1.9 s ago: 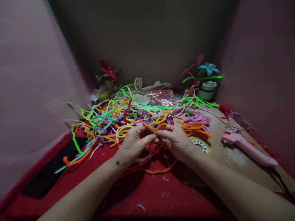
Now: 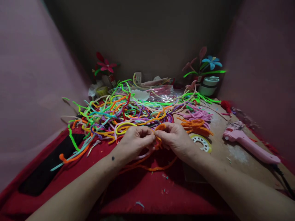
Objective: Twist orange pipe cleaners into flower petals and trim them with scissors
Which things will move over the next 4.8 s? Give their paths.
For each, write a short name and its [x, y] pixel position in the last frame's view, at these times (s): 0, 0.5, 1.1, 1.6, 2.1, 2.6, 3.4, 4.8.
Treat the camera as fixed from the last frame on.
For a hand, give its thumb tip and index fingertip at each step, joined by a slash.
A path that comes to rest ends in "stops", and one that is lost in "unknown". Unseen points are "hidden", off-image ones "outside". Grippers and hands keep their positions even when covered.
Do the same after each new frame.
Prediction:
left hand: [157, 137]/[156, 143] [150, 138]/[150, 142] [155, 135]/[157, 144] [155, 139]/[155, 146] [153, 139]/[152, 143] [152, 138]/[150, 145] [152, 143]/[151, 143] [152, 137]/[149, 141]

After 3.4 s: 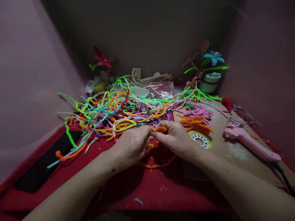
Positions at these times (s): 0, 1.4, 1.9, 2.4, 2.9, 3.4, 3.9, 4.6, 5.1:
orange pipe cleaner: [155, 130] [157, 129] [158, 129] [159, 128] [161, 126] [160, 127] [158, 129] [159, 125] [152, 108]
left hand: [151, 140]/[149, 141] [151, 135]/[148, 139] [155, 134]/[149, 140] [153, 134]/[150, 139] [154, 133]/[150, 137] [157, 135]/[151, 139] [157, 132]/[151, 139] [157, 132]/[152, 139] [149, 121]/[144, 129]
right hand: [154, 133]/[155, 137] [155, 130]/[159, 133] [156, 129]/[158, 131] [158, 128]/[160, 129] [158, 121]/[162, 127] [158, 123]/[156, 125] [158, 120]/[155, 126] [159, 124]/[162, 134] [150, 133]/[156, 142]

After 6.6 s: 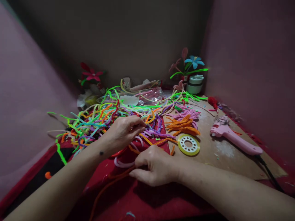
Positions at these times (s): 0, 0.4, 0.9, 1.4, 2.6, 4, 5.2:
orange pipe cleaner: [157, 144] [157, 144] [147, 154] [136, 165] [129, 98] [133, 137] [130, 133]
left hand: [146, 128]/[146, 129] [138, 155]/[135, 158] [144, 159]/[140, 161] [133, 136]/[128, 143] [125, 129]/[130, 137] [111, 120]/[111, 123] [108, 124]/[100, 123]
right hand: [133, 172]/[144, 175] [150, 123]/[156, 136] [147, 126]/[154, 139] [140, 150]/[144, 156] [141, 145]/[134, 139] [158, 116]/[147, 116] [156, 119]/[148, 119]

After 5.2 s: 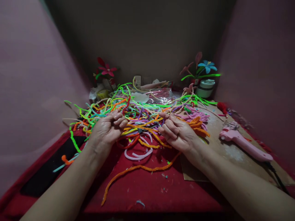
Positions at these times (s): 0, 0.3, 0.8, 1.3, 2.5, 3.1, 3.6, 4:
orange pipe cleaner: [144, 126] [142, 127] [147, 126] [144, 126] [142, 115] [144, 114] [148, 113] [150, 113]
scissors: [141, 130] [141, 130] hidden hidden [139, 131] [139, 130] [133, 124] [138, 125]
left hand: [122, 116]/[116, 114] [120, 110]/[115, 108] [149, 125]/[154, 126] [142, 120]/[146, 125] [138, 134]/[134, 135] [131, 138]/[133, 133] [129, 129]/[131, 124] [131, 129]/[138, 122]
right hand: [168, 116]/[163, 115] [166, 117]/[161, 117] [169, 116]/[166, 114] [156, 129]/[154, 129] [156, 126]/[155, 128] [159, 127]/[156, 127] [161, 124]/[158, 124] [162, 122]/[161, 124]

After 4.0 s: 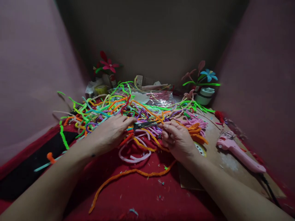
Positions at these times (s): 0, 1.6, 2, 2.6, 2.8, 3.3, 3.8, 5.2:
orange pipe cleaner: [152, 114] [151, 115] [150, 112] [136, 121] [134, 122] [128, 123] [126, 135] [130, 133]
right hand: [163, 125]/[162, 127] [163, 126]/[162, 126] [163, 125]/[163, 126] [150, 136]/[149, 144] [149, 138]/[149, 146] [147, 142]/[147, 149] [146, 150]/[145, 158] [150, 147]/[152, 156]

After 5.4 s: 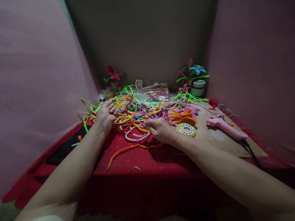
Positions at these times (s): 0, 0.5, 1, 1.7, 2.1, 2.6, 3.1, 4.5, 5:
orange pipe cleaner: [131, 119] [131, 119] [124, 97] [145, 101] [147, 100] [142, 115] [140, 114] [140, 108] [139, 108]
left hand: [114, 102]/[112, 101] [112, 102]/[108, 100] [89, 86]/[87, 84] [108, 86]/[108, 85] [124, 93]/[125, 91] [131, 96]/[131, 96] [135, 98]/[136, 99] [138, 101]/[138, 103] [141, 104]/[142, 106]
right hand: [146, 127]/[150, 134] [148, 126]/[149, 132] [159, 109]/[158, 115] [142, 105]/[142, 94] [145, 99]/[147, 97] [142, 109]/[142, 113] [141, 112]/[139, 115] [146, 111]/[145, 111] unknown

